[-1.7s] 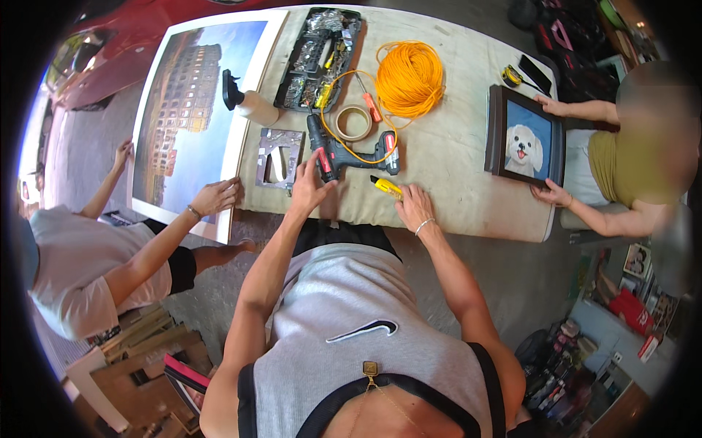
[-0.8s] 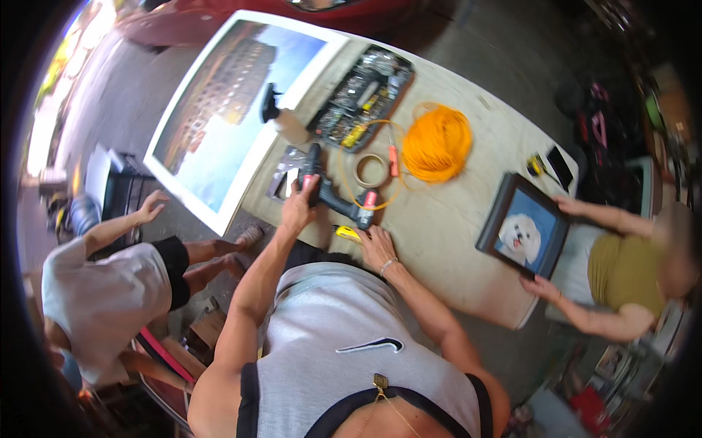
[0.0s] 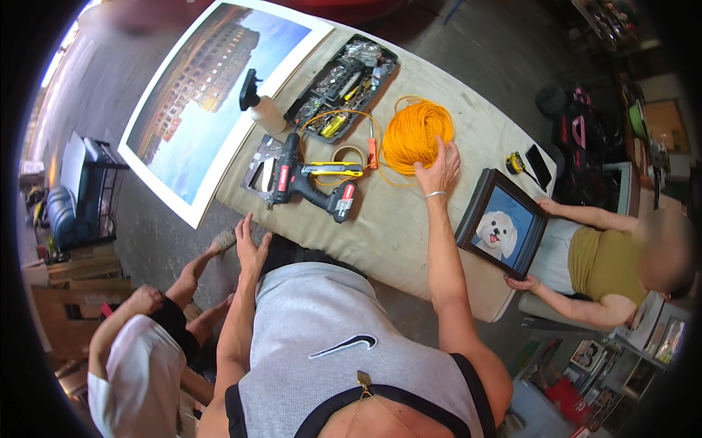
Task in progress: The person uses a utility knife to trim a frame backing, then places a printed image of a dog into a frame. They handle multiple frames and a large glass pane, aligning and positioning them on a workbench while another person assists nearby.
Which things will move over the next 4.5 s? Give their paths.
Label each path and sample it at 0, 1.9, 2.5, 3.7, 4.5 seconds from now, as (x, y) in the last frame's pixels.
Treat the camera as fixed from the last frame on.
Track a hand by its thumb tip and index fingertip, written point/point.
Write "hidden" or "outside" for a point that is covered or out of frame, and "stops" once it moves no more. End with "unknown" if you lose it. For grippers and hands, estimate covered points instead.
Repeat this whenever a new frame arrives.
coil of orange cord: (418, 138) (399, 120) (352, 127) (358, 133) (359, 133)
yellow tape measure: (514, 163) (511, 156) (398, 110) (392, 93) (392, 93)
left hand: (269, 235)/(251, 214) (388, 146)/(409, 129) (340, 155)/(363, 134) (349, 179)/(365, 150) (390, 228)/(397, 205)
right hand: (418, 165)/(434, 138) (497, 160)/(508, 146) (397, 100)/(389, 104) (378, 133)/(375, 145) (426, 291)/(437, 281)

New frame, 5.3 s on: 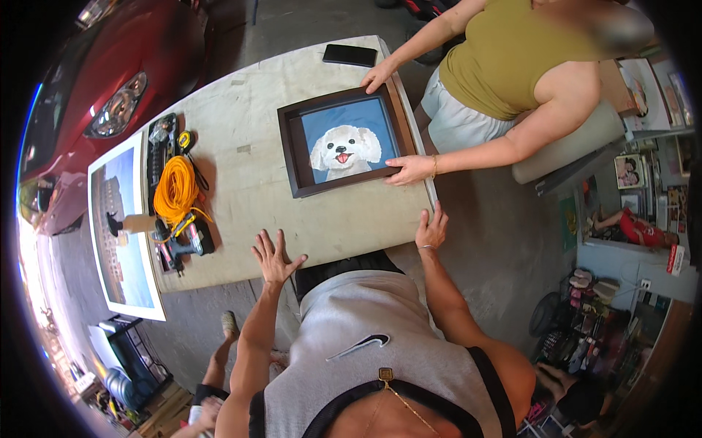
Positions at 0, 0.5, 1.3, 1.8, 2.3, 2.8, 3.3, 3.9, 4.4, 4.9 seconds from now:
right hand: (424, 212)/(438, 202) (426, 210)/(437, 201) (395, 154)/(397, 160) (369, 220)/(373, 220) (301, 291)/(305, 288) (210, 356)/(211, 349) (215, 356)/(217, 351) (182, 430)/(182, 427) outside outside

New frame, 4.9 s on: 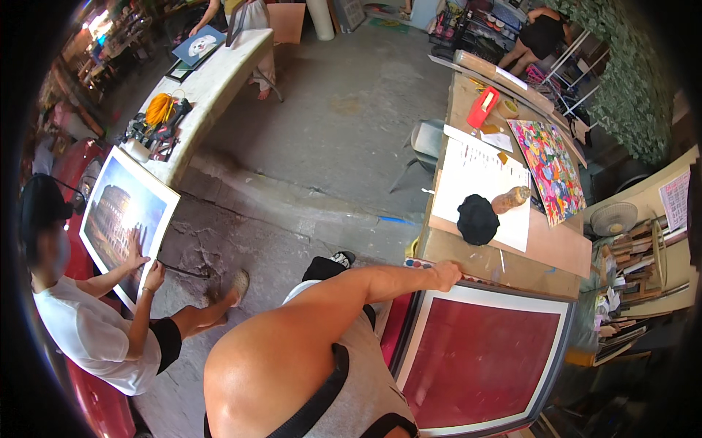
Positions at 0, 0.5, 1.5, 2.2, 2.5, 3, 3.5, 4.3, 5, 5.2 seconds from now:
large gray frame with glass pane: (483, 359) (480, 360) (483, 359) (477, 361) (476, 365) (498, 361) (468, 295) (342, 52) outside outside
left hand: (447, 285)/(449, 284) (445, 284)/(449, 281) (495, 287)/(490, 277) (499, 290)/(492, 280) (504, 297)/(498, 284) (511, 288)/(501, 274) (436, 179)/(430, 173) (255, 51)/(252, 65) (217, 33)/(215, 42) (204, 34)/(203, 44)
right hand: (443, 376)/(441, 381) (440, 385)/(437, 390) (450, 433)/outside (456, 435)/(445, 436) (462, 435)/outside outside (463, 436)/outside (501, 149)/(496, 169) (406, 3)/(407, 14) outside

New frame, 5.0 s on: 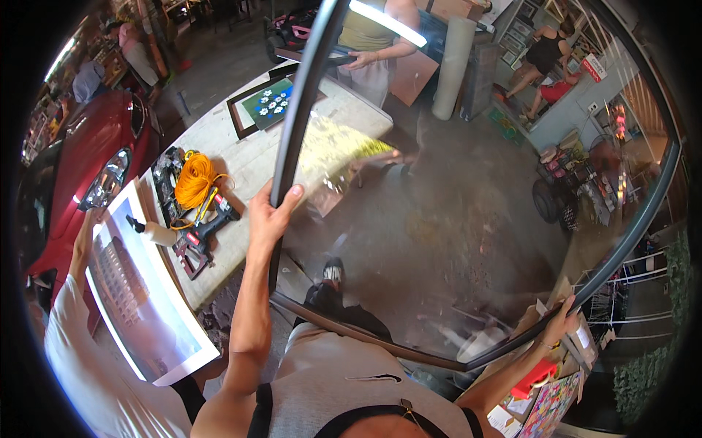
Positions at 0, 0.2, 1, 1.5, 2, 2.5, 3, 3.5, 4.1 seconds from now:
large gray frame with glass pane: (466, 186) (436, 133) (364, 73) (359, 79) (369, 77) stops
left hand: (299, 186)/(291, 191) (277, 155)/(271, 167) (240, 193)/(245, 204) (252, 225)/(260, 236) (258, 213)/(264, 227) (261, 203)/(268, 219) (261, 204)/(269, 216) (265, 201)/(272, 213) (266, 199)/(270, 214)
right hand: (574, 295)/(563, 302) (569, 234)/(561, 241) (496, 73)/(494, 80) (473, 64)/(470, 68) (478, 69)/(474, 74) (483, 73)/(479, 79) stops

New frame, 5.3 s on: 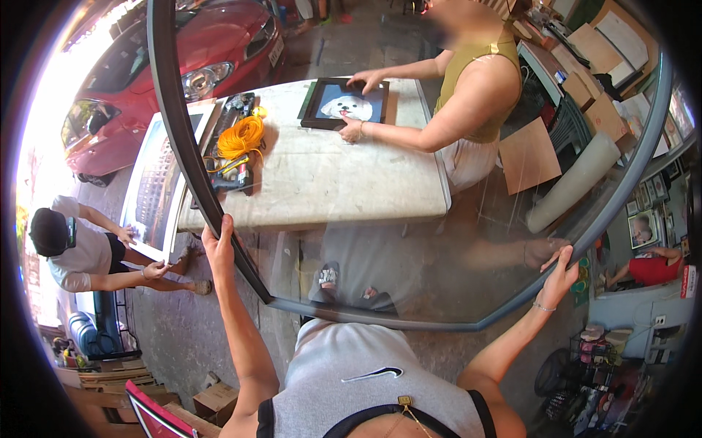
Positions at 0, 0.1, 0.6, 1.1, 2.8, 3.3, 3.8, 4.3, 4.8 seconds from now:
large gray frame with glass pane: (395, 159) (394, 159) (393, 161) (388, 160) (362, 110) (354, 140) (352, 147) (345, 144) (352, 165)
left hand: (225, 213)/(227, 223) (225, 213)/(228, 223) (225, 216)/(228, 225) (223, 219)/(226, 229) (269, 150)/(268, 162) (276, 163)/(269, 172) (276, 166)/(266, 176) (276, 154)/(266, 150) (245, 147)/(248, 129)
right hand: (569, 245)/(560, 246) (569, 245)/(560, 247) (569, 249)/(560, 251) (568, 248)/(560, 251) (476, 128)/(479, 140) (438, 145)/(445, 158) (435, 150)/(444, 162) (437, 147)/(447, 154) (436, 147)/(449, 154)

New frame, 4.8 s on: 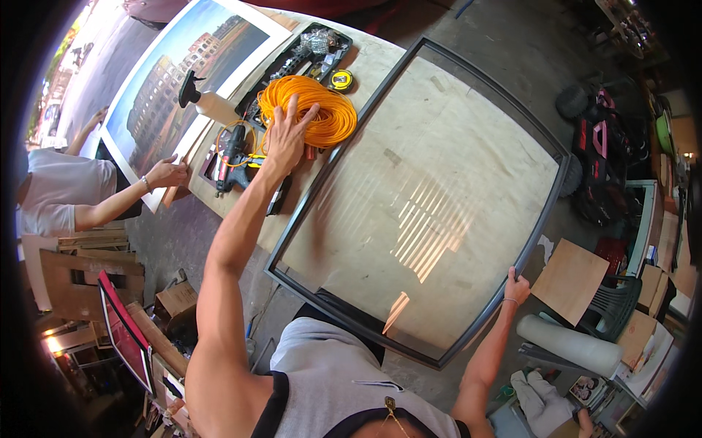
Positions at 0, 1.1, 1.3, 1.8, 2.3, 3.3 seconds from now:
coil of orange cord: (307, 112) (265, 112) (258, 109) stops
large gray frame with glass pane: (422, 203) (425, 199) (426, 213) (420, 206) (423, 205) (399, 190)
left hand: (299, 131)/(314, 106) (264, 157)/(255, 130) (276, 218)/(265, 197) (255, 218)/(248, 217) (252, 215)/(243, 210) (359, 313)/(361, 315)
right hand: (511, 268)/(513, 283) (505, 263)/(508, 271) (499, 259)/(499, 269) (496, 252)/(494, 257) (492, 248)/(493, 251) (473, 344)/(475, 339)

